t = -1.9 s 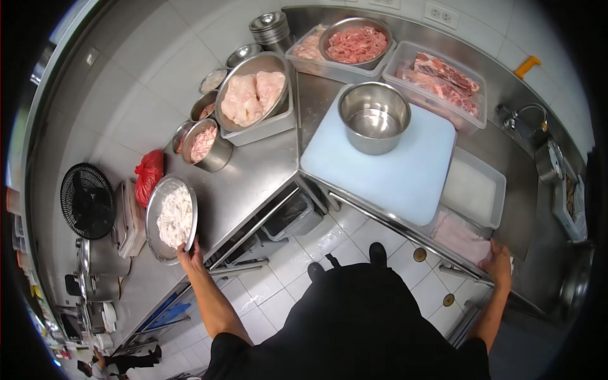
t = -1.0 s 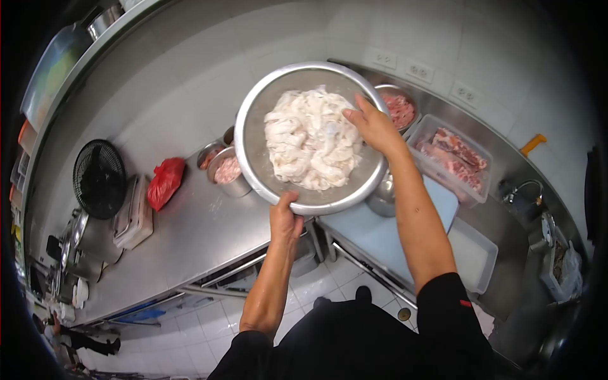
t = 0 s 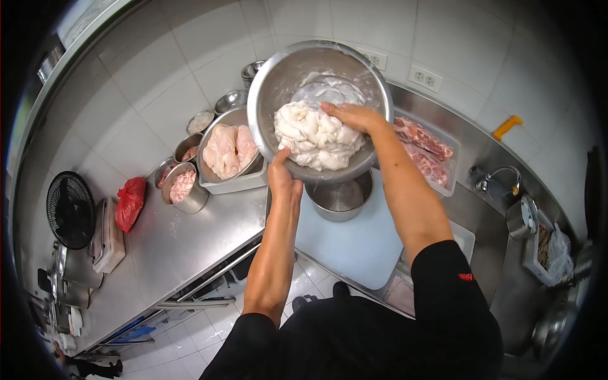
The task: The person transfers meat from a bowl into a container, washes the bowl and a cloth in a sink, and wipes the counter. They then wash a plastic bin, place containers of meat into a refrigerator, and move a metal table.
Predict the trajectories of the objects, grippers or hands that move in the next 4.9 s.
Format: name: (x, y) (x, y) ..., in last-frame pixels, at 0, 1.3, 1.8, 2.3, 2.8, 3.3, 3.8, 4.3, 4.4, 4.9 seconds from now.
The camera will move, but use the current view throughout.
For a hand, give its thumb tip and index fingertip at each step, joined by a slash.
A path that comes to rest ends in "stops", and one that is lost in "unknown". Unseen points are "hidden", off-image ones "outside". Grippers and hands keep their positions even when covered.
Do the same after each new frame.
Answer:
large steel mixing bowl: (320, 111) (325, 100) (327, 102) (332, 101) (334, 99) (331, 94) (307, 91) (277, 116) (274, 123) (446, 202)
white marinated meat pieces: (317, 135) (322, 158) (327, 163) (333, 174) (335, 189) (332, 190) (324, 183) (327, 175) (325, 177) (296, 172)
left hand: (288, 148)/(291, 140) (285, 134)/(288, 131) (286, 135)/(288, 131) (288, 136)/(288, 129) (290, 136)/(290, 131) (284, 125)/(284, 120) (267, 130)/(264, 122) (246, 169)/(250, 159) (248, 174)/(253, 165) (397, 229)/(390, 222)
right hand: (322, 109)/(336, 113) (334, 170)/(329, 146) (338, 189)/(345, 183) (339, 169)/(345, 170) (309, 163)/(307, 149) (338, 186)/(334, 168) (330, 196)/(326, 178) (344, 199)/(336, 194) (344, 199)/(334, 190) (480, 243)/(481, 234)

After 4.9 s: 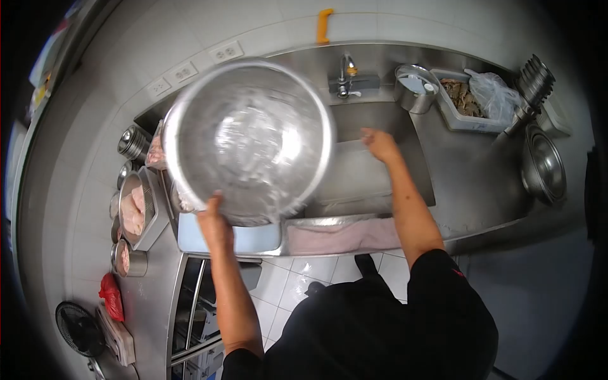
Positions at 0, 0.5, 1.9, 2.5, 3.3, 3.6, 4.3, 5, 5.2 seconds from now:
large steel mixing bowl: (249, 141) (354, 170) (352, 165) stops
pink cloth: (342, 236) (342, 236) (342, 236) (342, 236) (342, 236) (342, 236) (358, 149) (338, 135) (346, 131)
left hand: (217, 194)/(219, 191) (337, 171)/(328, 179) (353, 141)/(358, 142) (352, 128)/(359, 134) (359, 119)/(358, 121) (328, 184)/(323, 174) (347, 136)/(340, 126) (314, 128)/(313, 122) (336, 136)/(342, 137)
right hand: (364, 140)/(363, 132) (365, 113)/(365, 108) (357, 136)/(353, 136) (354, 95)/(352, 85) (358, 122)/(353, 114) (395, 201)/(387, 191) (371, 148)/(364, 131) (353, 135)/(346, 127) (351, 113)/(350, 101)

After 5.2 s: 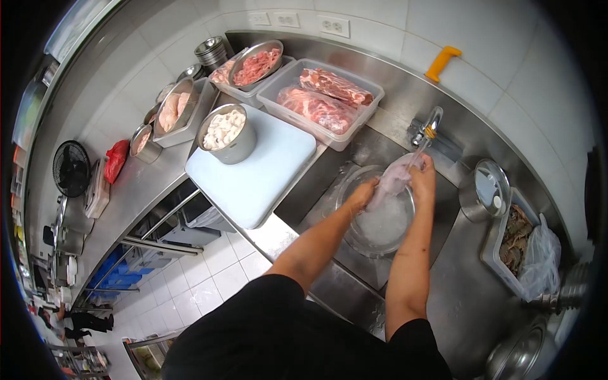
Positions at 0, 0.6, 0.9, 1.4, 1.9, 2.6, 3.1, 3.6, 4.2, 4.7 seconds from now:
pink cloth: (394, 179) (390, 210) (372, 211) (342, 212) (358, 241) (370, 237) (168, 255) (144, 241) (111, 222) (116, 229)
left hand: (379, 177)/(385, 182) (406, 213)/(405, 212) (390, 210)/(389, 205) (337, 224)/(335, 202) (371, 245)/(373, 247) (350, 260)/(361, 225) (148, 263)/(147, 243) (107, 241)/(105, 233) (77, 208)/(69, 204) (161, 329)/(163, 332)
right hand: (406, 169)/(415, 156) (401, 202)/(392, 172) (395, 206)/(396, 189) (425, 165)/(428, 143) (368, 239)/(360, 220) (365, 250)/(372, 233) (150, 251)/(151, 241) (158, 243)/(158, 239) (110, 217)/(104, 206) (107, 234)/(106, 221)

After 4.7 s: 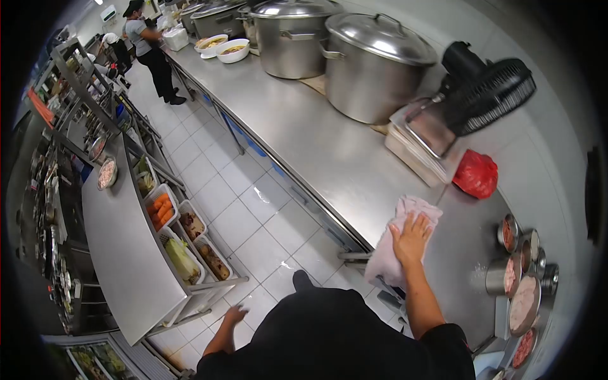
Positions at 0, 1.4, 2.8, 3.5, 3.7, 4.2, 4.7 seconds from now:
pink cloth: (403, 239) (213, 83) (388, 199) (476, 218) (482, 239) (488, 323) (463, 321)
left hand: (249, 311)/(241, 303) (185, 194)/(186, 196) (406, 206)/(407, 181) (490, 224)/(495, 214) (488, 252)/(495, 241) (484, 340)/(492, 336) (450, 328)/(469, 326)
right hand: (393, 228)/(413, 214) (201, 79)/(205, 71) (414, 325)/(419, 326) (381, 371)/(377, 370) (359, 373)/(356, 372) (373, 377)/(368, 375) (340, 372)/(336, 370)

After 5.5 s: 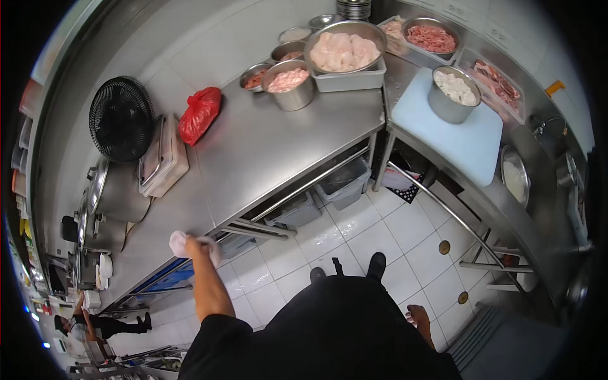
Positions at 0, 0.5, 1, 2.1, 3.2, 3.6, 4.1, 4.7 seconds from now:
pink cloth: (192, 247) (353, 147) (303, 136) (234, 121) (332, 111) (324, 145) (513, 229) (507, 187)
red plastic bag: (199, 114) (199, 114) (199, 114) (180, 211) (202, 118) stops
left hand: (192, 234)/(193, 234) (339, 135)/(339, 132) (325, 139)/(302, 127) (154, 209)/(153, 211) (193, 107)/(182, 103) (275, 159)/(278, 149) (425, 223)/(426, 209) (508, 164)/(505, 159)
right hand: (409, 307)/(406, 311) (433, 280)/(430, 282) (423, 243)/(424, 242) (229, 136)/(226, 122) (322, 127)/(324, 107) (329, 166)/(318, 153) (518, 215)/(522, 210) (498, 202)/(496, 197)

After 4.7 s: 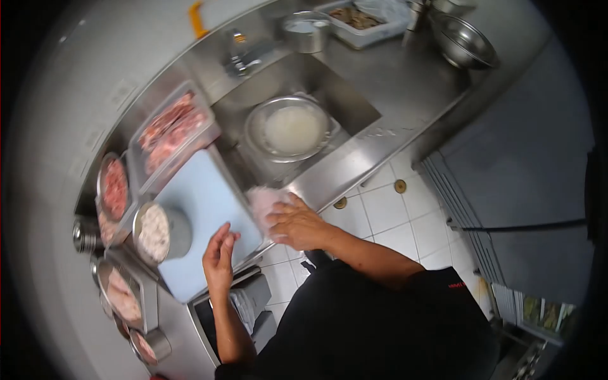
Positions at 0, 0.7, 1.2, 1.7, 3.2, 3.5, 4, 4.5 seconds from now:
pink cloth: (270, 209) (438, 92) (422, 87) (357, 70) (280, 96) (271, 94) (276, 103) (265, 84)
left hand: (231, 238)/(227, 226) (388, 120)/(389, 111) (335, 87)/(329, 72) (237, 59)/(244, 60) (269, 83)/(265, 81) (258, 73)/(255, 88) (264, 107)/(252, 109) (250, 64)/(250, 65)
right hand: (282, 239)/(275, 236) (443, 70)/(448, 79) (409, 97)/(416, 78) (359, 80)/(348, 67) (245, 60)/(249, 65) (249, 70)/(245, 71) (271, 73)/(268, 77) (257, 84)/(248, 81)

